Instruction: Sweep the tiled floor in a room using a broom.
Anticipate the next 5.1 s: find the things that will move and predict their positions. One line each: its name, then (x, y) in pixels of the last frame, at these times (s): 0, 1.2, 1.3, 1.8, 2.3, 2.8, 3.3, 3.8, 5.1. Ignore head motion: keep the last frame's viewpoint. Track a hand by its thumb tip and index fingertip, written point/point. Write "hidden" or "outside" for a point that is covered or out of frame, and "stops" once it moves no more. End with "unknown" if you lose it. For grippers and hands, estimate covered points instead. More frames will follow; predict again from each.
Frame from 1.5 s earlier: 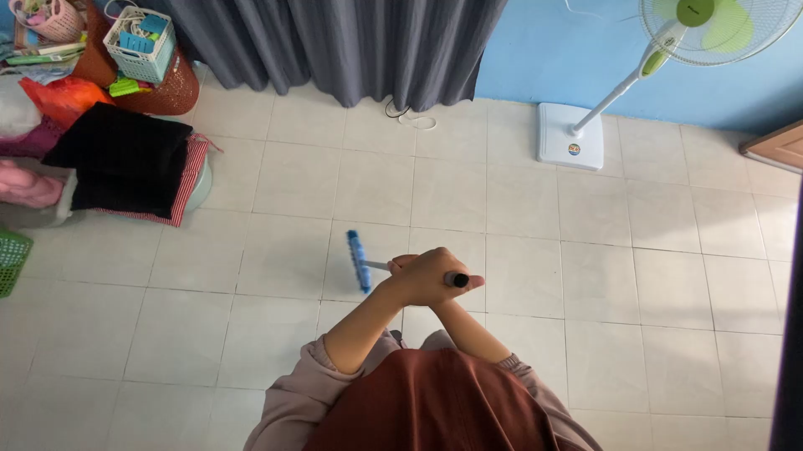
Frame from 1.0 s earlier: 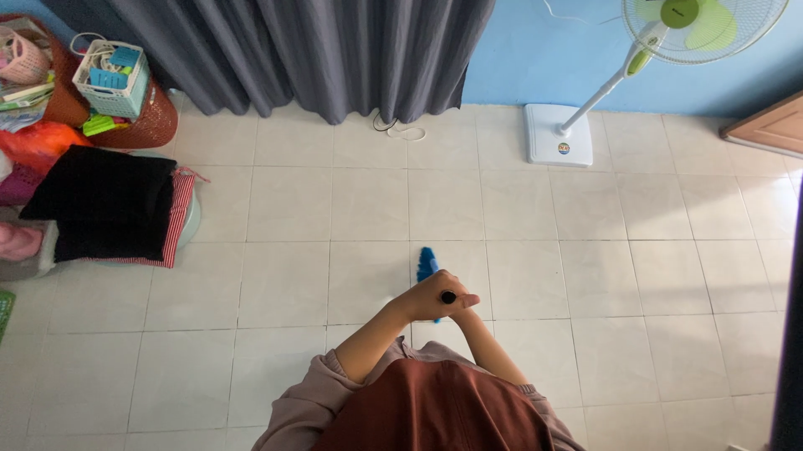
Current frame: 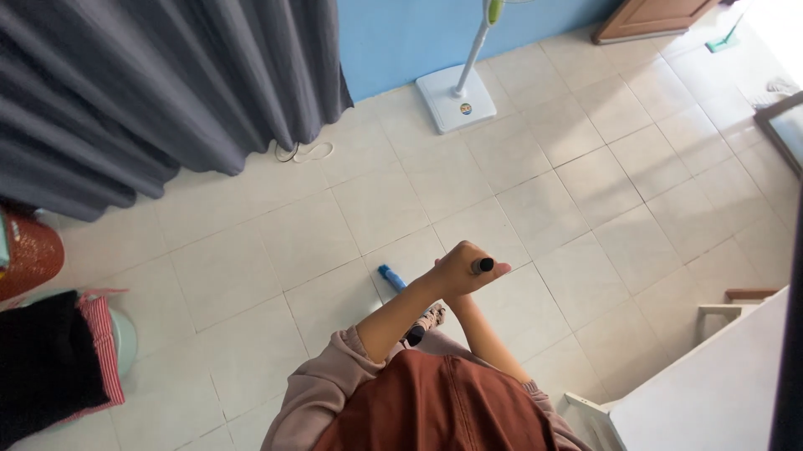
broom with blue bristles and grey handle: (399, 283) (447, 285) (454, 282) (536, 243) (452, 278) (511, 241) (379, 220) (401, 158) (422, 116)
left hand: (508, 267)/(469, 274) (563, 251)/(524, 246) (561, 259)/(521, 254) (510, 287)/(491, 278) (558, 267)/(518, 257) (490, 279)/(470, 278) (469, 175)/(436, 176) (419, 172)/(396, 174) (378, 129)/(359, 126)
right hand: (437, 266)/(440, 262) (483, 247)/(492, 240) (481, 249)/(491, 242) (501, 251)/(501, 256) (472, 262)/(476, 255) (474, 251)/(475, 261) (399, 201)/(403, 196) (401, 183)/(401, 189) (387, 151)/(393, 155)

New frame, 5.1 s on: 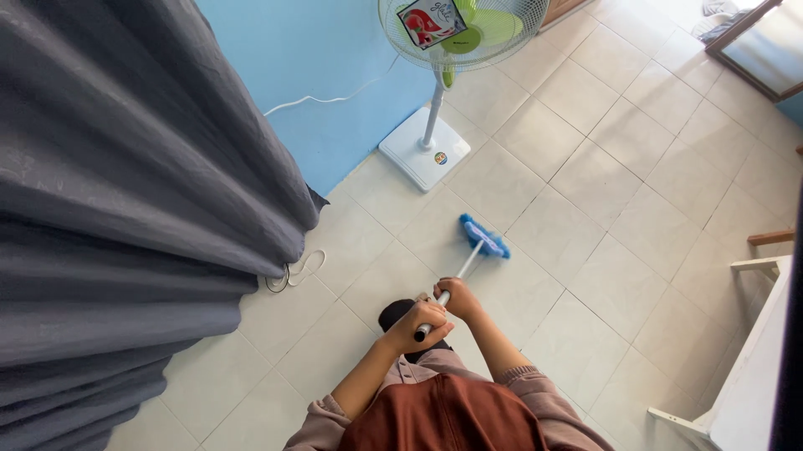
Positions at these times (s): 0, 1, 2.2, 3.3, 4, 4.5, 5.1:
broom with blue bristles and grey handle: (468, 262) (365, 163) (427, 244) (421, 196) (516, 180) (464, 263) (557, 237)
left hand: (451, 328)/(429, 333) (391, 211)/(368, 213) (491, 207)/(460, 207) (488, 199)/(464, 200) (492, 223)/(474, 214) (537, 253)/(507, 236) (521, 301)/(503, 285)
right hand: (435, 293)/(442, 295) (358, 189)/(366, 185) (432, 233)/(439, 224) (461, 215)/(456, 218) (486, 199)/(488, 216) (499, 246)/(500, 247) (518, 251)/(519, 262)

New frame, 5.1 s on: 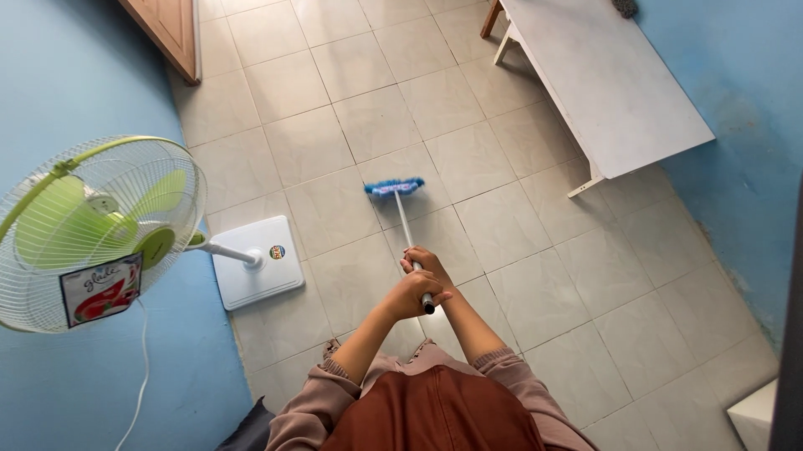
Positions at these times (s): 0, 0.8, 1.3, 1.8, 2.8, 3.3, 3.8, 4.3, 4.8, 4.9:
broom with blue bristles and grey handle: (405, 225) (436, 275) (455, 201) (507, 269) (444, 125) (466, 168) (423, 114) (451, 168) (434, 124) (434, 109)
left hand: (451, 297)/(429, 302) (517, 279)/(478, 286) (512, 283)/(486, 285) (541, 191)/(510, 208) (510, 185)/(481, 196) (498, 134)/(476, 159) (486, 158)/(476, 167) (467, 82)/(448, 109) (459, 111)/(455, 130) (461, 112)/(455, 130)
right hand: (400, 261)/(411, 264) (455, 259)/(452, 259) (455, 237)/(459, 237) (487, 218)/(488, 221) (444, 164)/(451, 172) (445, 169)/(442, 175) (431, 159)/(437, 156) (421, 171)/(417, 146) (418, 146)/(429, 151) (421, 140)/(432, 144)

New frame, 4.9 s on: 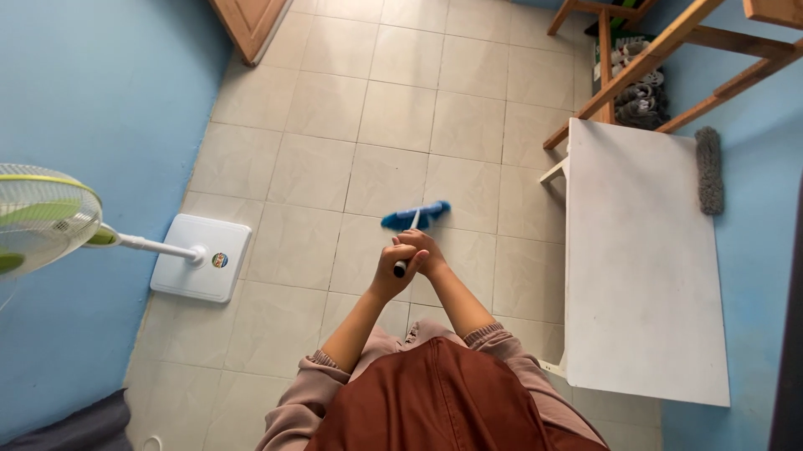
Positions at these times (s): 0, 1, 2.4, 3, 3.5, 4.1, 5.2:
broom with blue bristles and grey handle: (415, 223) (547, 324) (553, 303) (550, 279) (537, 223) (509, 205) (512, 268)
left hand: (425, 252)/(410, 263) (519, 313)/(508, 315) (504, 283)/(490, 283) (494, 267)/(483, 271) (478, 238)/(476, 245) (485, 216)/(468, 223) (533, 327)/(510, 321)
right hand: (393, 239)/(404, 248) (497, 301)/(500, 307) (515, 288)/(514, 293) (512, 272)/(514, 276) (488, 233)/(492, 238) (467, 213)/(470, 217) (489, 279)/(489, 279)

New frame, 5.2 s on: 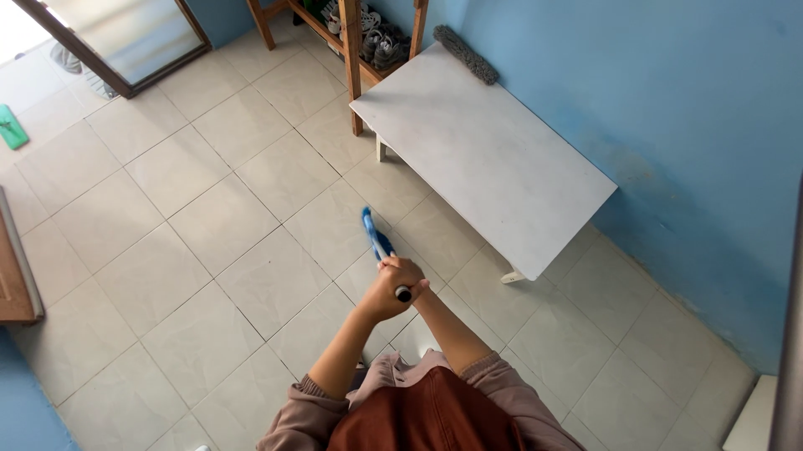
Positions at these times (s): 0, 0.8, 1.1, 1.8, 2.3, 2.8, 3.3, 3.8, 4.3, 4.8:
broom with blue bristles and grey handle: (381, 251) (448, 293) (392, 272) (461, 256) (373, 202) (413, 178) (358, 134) (357, 98) (371, 99) (337, 106)
left hand: (426, 283)/(410, 295) (482, 332)/(459, 346) (475, 327)/(464, 337) (447, 265)/(433, 282) (454, 239)/(434, 258) (401, 200)/(399, 209) (397, 149)/(389, 164) (389, 86)/(380, 108) (408, 100)/(402, 118) (381, 96)/(379, 113)
right hand: (381, 269)/(382, 267) (428, 321)/(435, 315) (401, 294)/(405, 300) (426, 268)/(432, 270) (386, 226)/(389, 221) (391, 209)/(398, 210) (353, 165)/(360, 169) (358, 126)/(358, 128) (372, 127)/(374, 122) (342, 140)/(349, 139)

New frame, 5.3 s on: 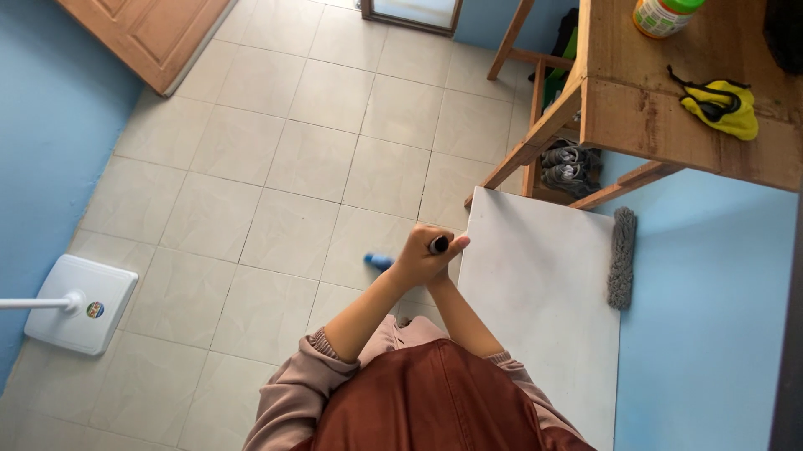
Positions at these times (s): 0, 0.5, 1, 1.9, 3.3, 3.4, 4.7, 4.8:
broom with blue bristles and grey handle: (390, 264) (391, 233) (344, 308) outside (220, 386) (217, 359) (223, 208) (211, 206)
left hand: (467, 241)/(436, 254) (420, 286)/(401, 294) (404, 294)/(385, 312) (276, 345)/(252, 367) (222, 392)/(232, 401) (236, 376)/(242, 390) (224, 269)/(217, 285) (213, 267)/(211, 282)
right hand: (419, 239)/(424, 242) (383, 252)/(392, 255) (383, 271)/(378, 267) (281, 357)/(276, 344) (252, 351)/(263, 348) (249, 339)/(255, 333) (230, 238)/(243, 241) (219, 235)/(229, 236)

